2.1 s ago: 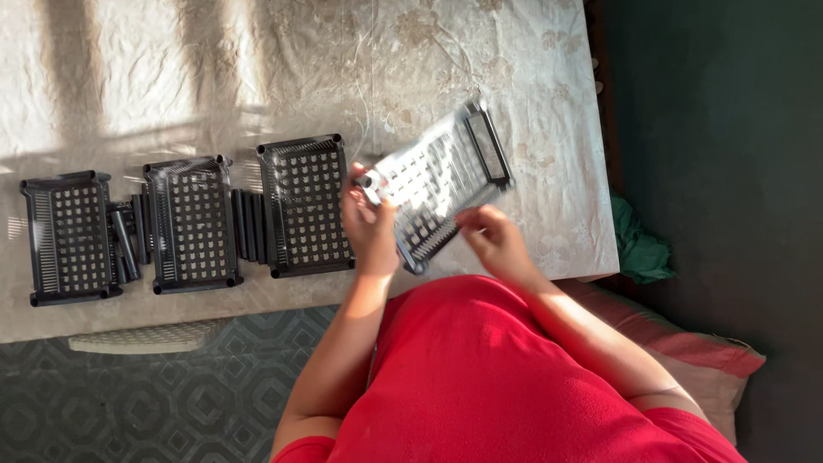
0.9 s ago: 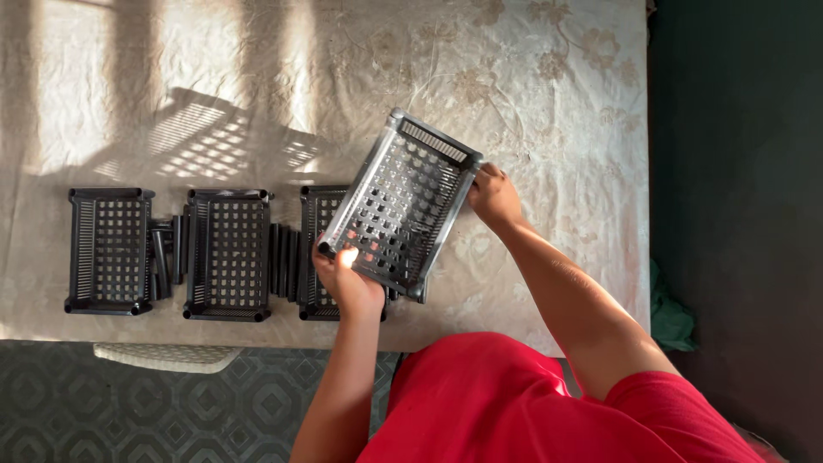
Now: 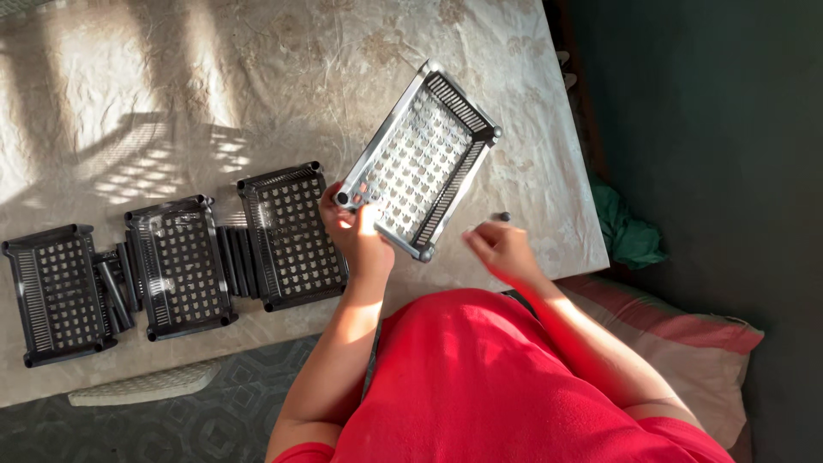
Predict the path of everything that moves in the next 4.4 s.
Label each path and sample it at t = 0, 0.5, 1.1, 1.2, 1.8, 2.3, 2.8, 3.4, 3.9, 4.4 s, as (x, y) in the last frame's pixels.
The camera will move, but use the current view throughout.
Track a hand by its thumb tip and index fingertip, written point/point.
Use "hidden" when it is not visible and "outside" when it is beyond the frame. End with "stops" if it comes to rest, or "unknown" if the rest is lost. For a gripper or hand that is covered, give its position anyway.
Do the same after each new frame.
black perforated plastic tray: (418, 161) (427, 145) (402, 146) (407, 152) (437, 178) (443, 182) (446, 186) (459, 180) (414, 184) (408, 184)
left hand: (373, 204)/(340, 183) (430, 229)/(414, 206) (408, 229)/(393, 213) (407, 232)/(393, 214) (407, 257)/(397, 223) (400, 238)/(394, 225) (393, 246)/(393, 233) (406, 250)/(400, 242) (379, 246)/(380, 238) (374, 245)/(372, 236)
right hand: (466, 236)/(469, 238) (439, 241)/(436, 250) (490, 218)/(493, 206) (494, 214)/(498, 202) (512, 163)/(511, 165) (507, 179)/(506, 181) (498, 178)/(498, 179) (498, 176)/(501, 176) (501, 182)/(507, 180) (491, 196)/(493, 185)

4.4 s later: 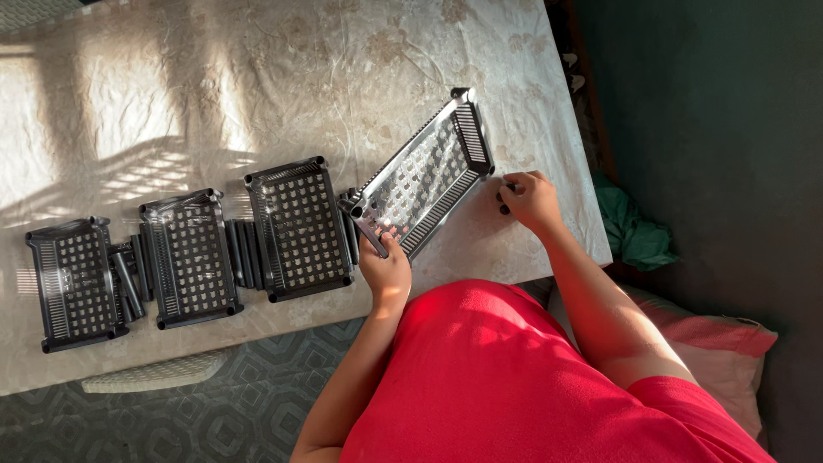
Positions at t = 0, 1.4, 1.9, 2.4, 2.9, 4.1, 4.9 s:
black perforated plastic tray: (422, 174) (469, 198) (430, 173) (416, 182) (394, 194) (447, 181) (447, 181)
small black cap: hidden hidden (457, 197) (472, 202) (529, 174) (521, 163) (521, 163)
left hand: (386, 234)/(384, 224) (414, 298)/(407, 229) (446, 221)/(436, 196) (426, 221)/(413, 204) (334, 201)/(327, 179) (405, 176)/(395, 161) (306, 381)/(298, 367)
right hand: (505, 188)/(508, 177) (548, 133)/(546, 129) (458, 214)/(455, 200) (473, 220)/(477, 214) (519, 176)/(521, 165) (522, 224)/(516, 209) (307, 358)/(291, 349)

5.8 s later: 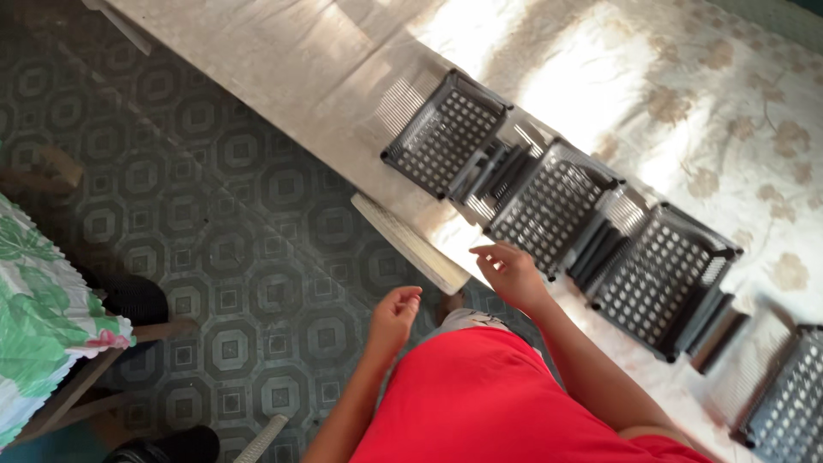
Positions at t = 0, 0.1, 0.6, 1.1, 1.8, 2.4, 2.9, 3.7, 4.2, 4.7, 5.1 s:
black perforated plastic tray: (446, 134) (446, 134) (446, 134) (519, 200) (641, 213) (669, 243) (621, 224) (588, 230) (577, 244) (588, 250) (639, 250)
short black plastic tube: hidden hidden hidden hidden (540, 242) (513, 228) (547, 228) (550, 236) (551, 249) (557, 258) (581, 265)
left hand: (416, 301)/(420, 292) (414, 281)/(418, 273) (433, 235)/(426, 212) (471, 223)/(464, 216) (532, 234)/(537, 220) (514, 239)/(517, 215) (542, 246)/(553, 219) (554, 239)/(553, 224) (559, 263)/(566, 246) (567, 273)/(578, 253) (570, 277)/(586, 245)
right hand: (479, 262)/(472, 252) (476, 237)/(467, 229) (486, 239)/(486, 224) (494, 261)/(495, 242) (568, 273)/(576, 260) (605, 308)/(609, 296) (578, 292)/(577, 280) (545, 295)/(563, 283) (548, 296)/(606, 264) (554, 297)/(588, 272) (585, 301)/(625, 289)

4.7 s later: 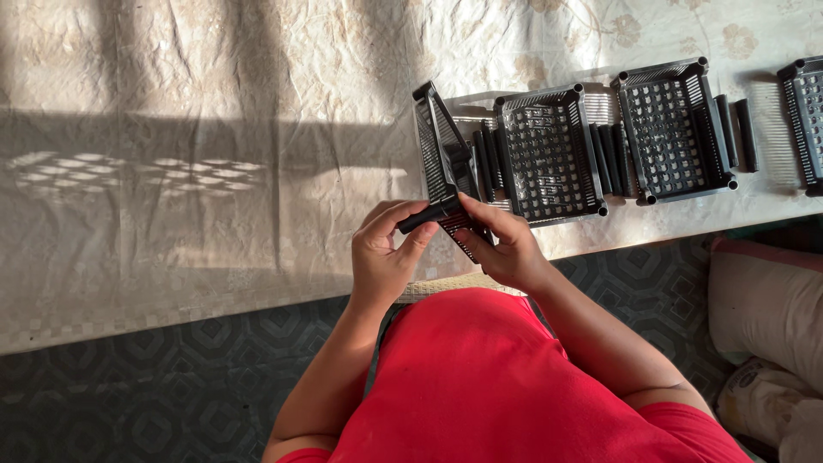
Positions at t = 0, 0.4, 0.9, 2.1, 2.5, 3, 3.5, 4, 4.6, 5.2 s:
black perforated plastic tray: (453, 171) (479, 140) (461, 137) (469, 154) (467, 152) (457, 149) (456, 143) (455, 150) (467, 147) (455, 156)
short black plastic tube: (415, 221) (435, 209) (444, 211) (427, 193) (449, 205) (452, 213) (441, 221) (451, 215) (479, 203) (453, 273)
left hand: (434, 223)/(426, 201) (436, 226)/(424, 190) (450, 221)/(447, 201) (419, 207)/(419, 187) (459, 212)/(462, 188) (468, 219)/(462, 198) (459, 220)/(449, 204) (465, 222)/(454, 194) (458, 224)/(456, 184) (477, 205)/(455, 156)
right hand: (460, 237)/(460, 196) (476, 223)/(482, 194) (482, 215)/(497, 195) (528, 199)/(528, 174) (502, 208)/(509, 177) (487, 215)/(493, 182) (472, 219)/(482, 190) (483, 214)/(489, 186) (521, 197)/(525, 169) (472, 268)/(468, 236)

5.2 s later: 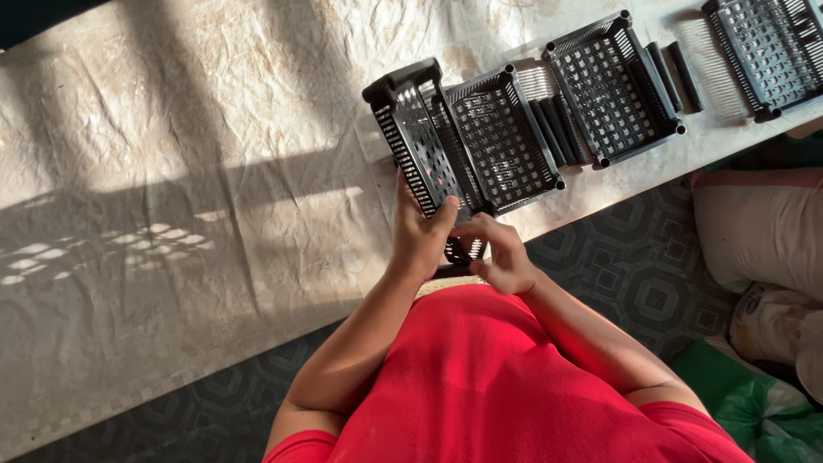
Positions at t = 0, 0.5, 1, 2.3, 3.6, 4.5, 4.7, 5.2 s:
black perforated plastic tray: (422, 157) (528, 188) (545, 195) (534, 193) (462, 187) (453, 194) (455, 194) (461, 187)
short black plastic tube: (450, 271) (520, 291) (536, 295) (530, 294) (516, 283) (515, 286) (516, 289) (467, 275)
short black plastic tube: hidden (429, 169) (429, 169) (427, 173) (407, 215) (421, 220) (426, 220) (456, 248)
long black plastic tube: hidden (442, 167) (443, 171) (435, 201) (434, 212) stops
left hand: (456, 199)/(422, 157) (487, 223)/(474, 180) (458, 188)/(437, 194) (433, 200)/(419, 190) (408, 229)/(398, 208) (425, 230)/(420, 209) (425, 227)/(424, 208) (465, 257)/(457, 231)
right hand: (468, 261)/(456, 231) (515, 176)/(515, 171) (535, 183)/(535, 173) (526, 181)/(526, 173) (457, 210)/(452, 172) (459, 221)/(457, 166) (461, 221)/(460, 169) (494, 173)/(470, 143)

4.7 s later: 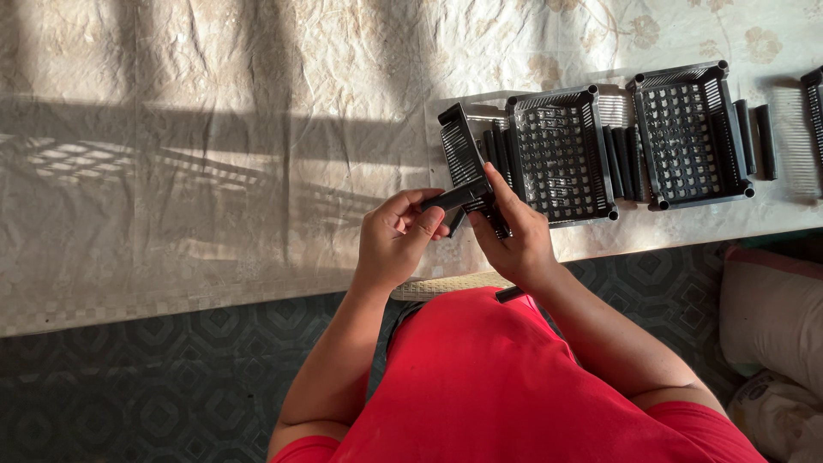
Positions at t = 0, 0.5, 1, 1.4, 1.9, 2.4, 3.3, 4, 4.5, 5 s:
black perforated plastic tray: (477, 186) (485, 180) (492, 160) (491, 187) (491, 206) (513, 213) (505, 224) (521, 223) (517, 224) (506, 226)
short black plastic tube: (509, 295) (466, 267) (444, 227) (428, 197) (441, 223) (495, 226) hidden hidden hidden hidden
short black plastic tube: (444, 201) (470, 233) (464, 224) (479, 270) (481, 282) (512, 298) (501, 303) (516, 304) (512, 303) (506, 307)
short black plastic tube: (441, 145) (441, 145) (441, 145) (441, 145) (425, 147) (435, 159) (452, 191) (429, 186) (461, 207) (464, 202)
left hand: (439, 210)/(442, 192) (470, 248)/(470, 221) (460, 244)/(467, 212) (419, 154)/(422, 137) (426, 151)/(422, 145) (436, 168)/(431, 145) (454, 201)/(456, 177) (433, 195)/(422, 168) (458, 217)/(477, 179) (475, 212)/(467, 181)
right hand: (474, 215)/(490, 163) (521, 177)/(506, 142) (498, 199)/(533, 139) (528, 205)/(517, 186) (515, 210)/(519, 175) (525, 212)/(532, 180) (499, 218)/(506, 166) (523, 217)/(535, 166) (509, 223)/(517, 174) (506, 226)/(515, 178)

